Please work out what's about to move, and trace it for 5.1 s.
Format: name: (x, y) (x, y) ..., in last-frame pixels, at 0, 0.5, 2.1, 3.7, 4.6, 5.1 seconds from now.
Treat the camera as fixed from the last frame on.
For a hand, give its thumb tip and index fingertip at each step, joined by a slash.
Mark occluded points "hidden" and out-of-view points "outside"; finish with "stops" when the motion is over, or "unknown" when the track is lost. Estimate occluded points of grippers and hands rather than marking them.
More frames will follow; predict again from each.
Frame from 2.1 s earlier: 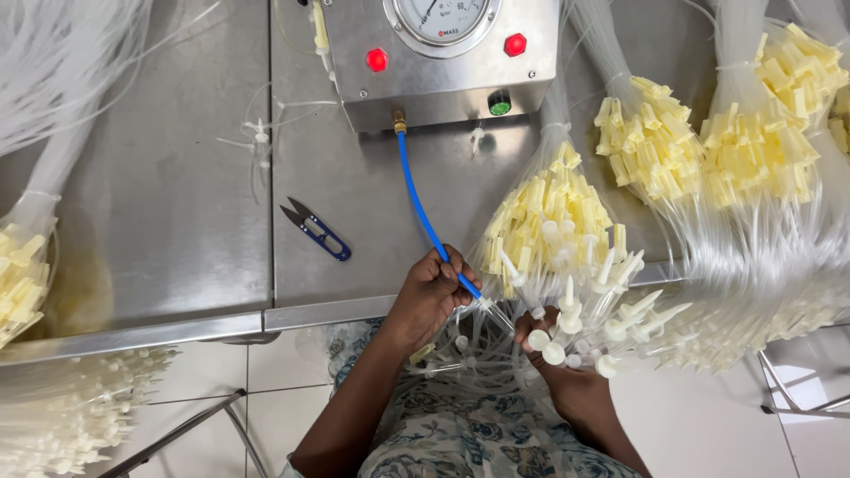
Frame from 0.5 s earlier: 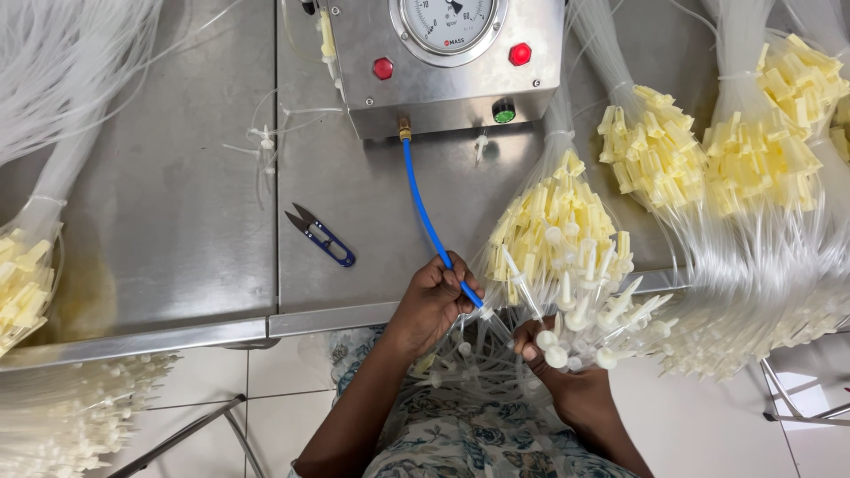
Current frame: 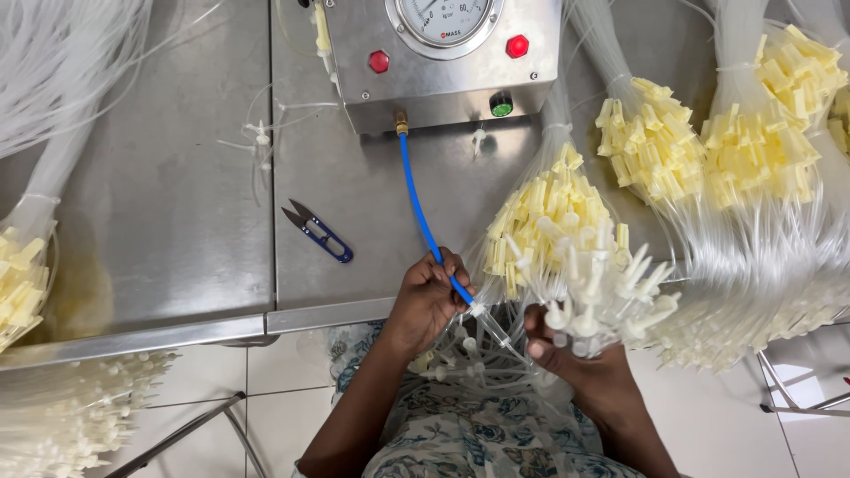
bunch of clear tubes with white spikes: (600, 299) (562, 287) (562, 285) hidden (593, 316) hidden
left hand: (454, 270)/(446, 274) (456, 265)/(457, 272) stops
right hand: (531, 344)/(541, 326) (507, 338)/(506, 321) (516, 330)/(518, 315) unknown

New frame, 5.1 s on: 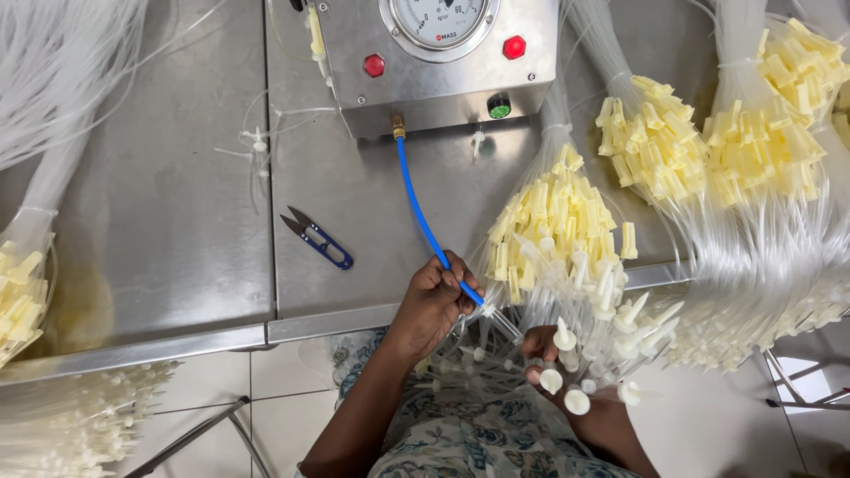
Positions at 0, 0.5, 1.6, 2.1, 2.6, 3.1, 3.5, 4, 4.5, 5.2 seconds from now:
bunch of clear tubes with white spikes: hidden hidden (575, 314) (561, 296) (567, 292) (605, 307) (590, 318) stops

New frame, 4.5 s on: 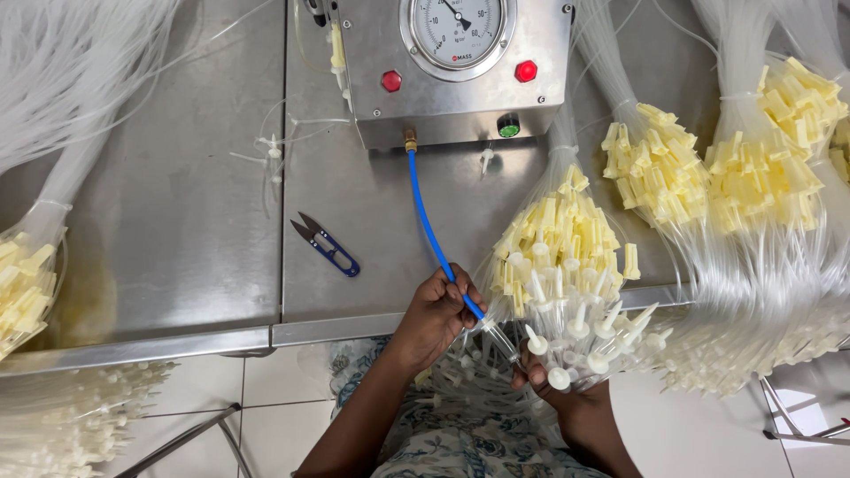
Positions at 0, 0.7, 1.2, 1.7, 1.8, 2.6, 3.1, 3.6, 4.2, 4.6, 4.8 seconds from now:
bunch of clear tubes with white spikes: (584, 329) (585, 326) (559, 306) (572, 324) (575, 325) (557, 302) (591, 321) (591, 327) (574, 323) (567, 316) (563, 314)
right hand: (529, 375)/(531, 365) (532, 381)/(533, 365) (506, 346)/(508, 332) (540, 373)/(535, 366) (544, 371)/(533, 356) (516, 330)/(508, 336) (559, 370)/(558, 361) (542, 363)/(545, 349) (532, 360)/(535, 357) (528, 359)/(530, 346) (529, 359)/(531, 341)

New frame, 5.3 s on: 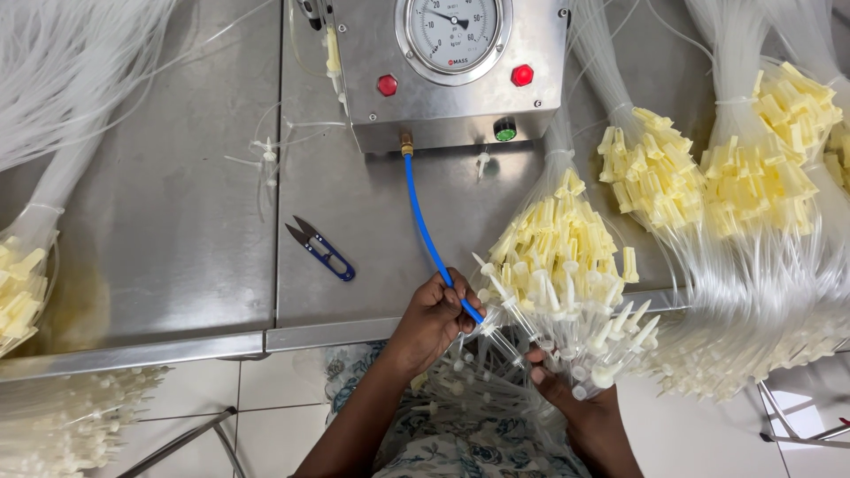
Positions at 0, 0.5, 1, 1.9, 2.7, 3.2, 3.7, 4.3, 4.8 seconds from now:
bunch of clear tubes with white spikes: (582, 329) (591, 327) (620, 316) (570, 319) (599, 320) (625, 334) (652, 332) (605, 325) (592, 323)
left hand: (455, 285)/(462, 294) (457, 286)/(462, 293) (478, 301)/(470, 276) (473, 300)/(485, 301) (557, 394)/(548, 360) (534, 374)/(560, 360) (531, 389)/(550, 361) (520, 331)/(514, 282) (455, 279)/(461, 273)
right hand: (537, 372)/(537, 358) (553, 366)/(555, 341) (582, 347)/(570, 339) (540, 371)/(535, 352) (565, 368)/(557, 295) (565, 373)/(559, 344) (579, 358)/(576, 335) (545, 355)/(541, 337) (531, 349)/(530, 336)

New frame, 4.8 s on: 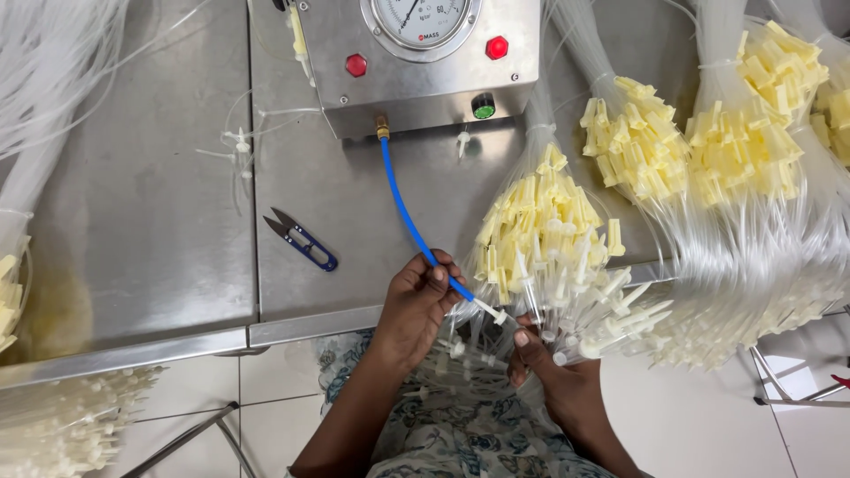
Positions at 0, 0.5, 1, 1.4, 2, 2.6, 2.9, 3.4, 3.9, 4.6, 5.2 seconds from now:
bunch of clear tubes with white spikes: (584, 305) (547, 276) (602, 314) (596, 320) (573, 311) (571, 315) (581, 315) (581, 318) (611, 309) (542, 309) (549, 297)
left hand: (444, 267)/(451, 260) (451, 273)/(449, 271) (452, 273)/(451, 271) (452, 274)/(450, 272) (453, 275)/(449, 275) (453, 275)/(450, 275) (453, 277)/(449, 275) (452, 275)/(449, 274) (452, 276)/(450, 274) (455, 285)/(449, 273) (450, 274)/(448, 273)
right hand: (523, 334)/(522, 321) (504, 320)/(505, 327) (540, 352)/(538, 352) (530, 345)/(529, 339) (529, 341)/(526, 329) (527, 345)/(524, 340) (528, 347)/(525, 344) (526, 361)/(530, 345) (558, 336)/(562, 311) (502, 353)/(496, 335) (508, 339)/(501, 351)

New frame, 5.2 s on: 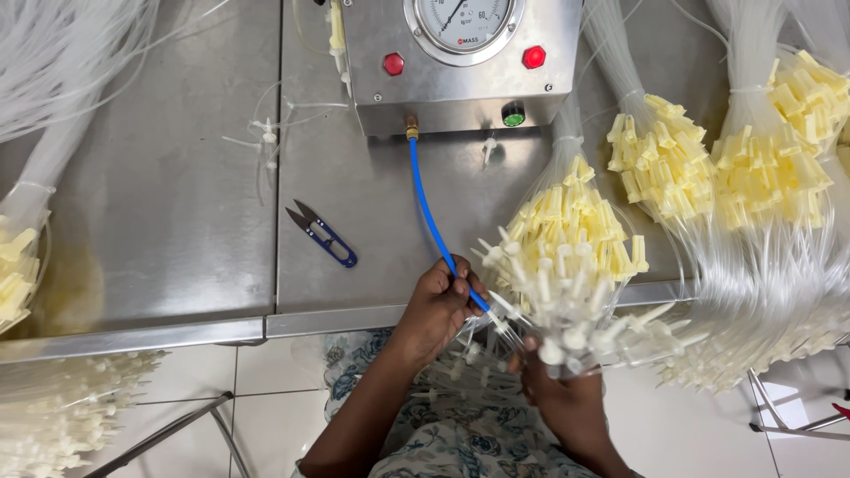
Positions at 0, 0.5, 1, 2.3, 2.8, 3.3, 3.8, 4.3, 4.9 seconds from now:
bunch of clear tubes with white spikes: (568, 305) (582, 329) (560, 307) (581, 315) (578, 313) (575, 315) (578, 321) (559, 302) (574, 314)
right hand: (525, 345)/(517, 356) (534, 359)/(532, 378) (517, 337)/(513, 334) (545, 345)/(548, 325) (544, 345)/(550, 326) (540, 347)/(547, 329) (540, 371)/(549, 330) (509, 349)/(509, 338) (547, 351)/(532, 365)

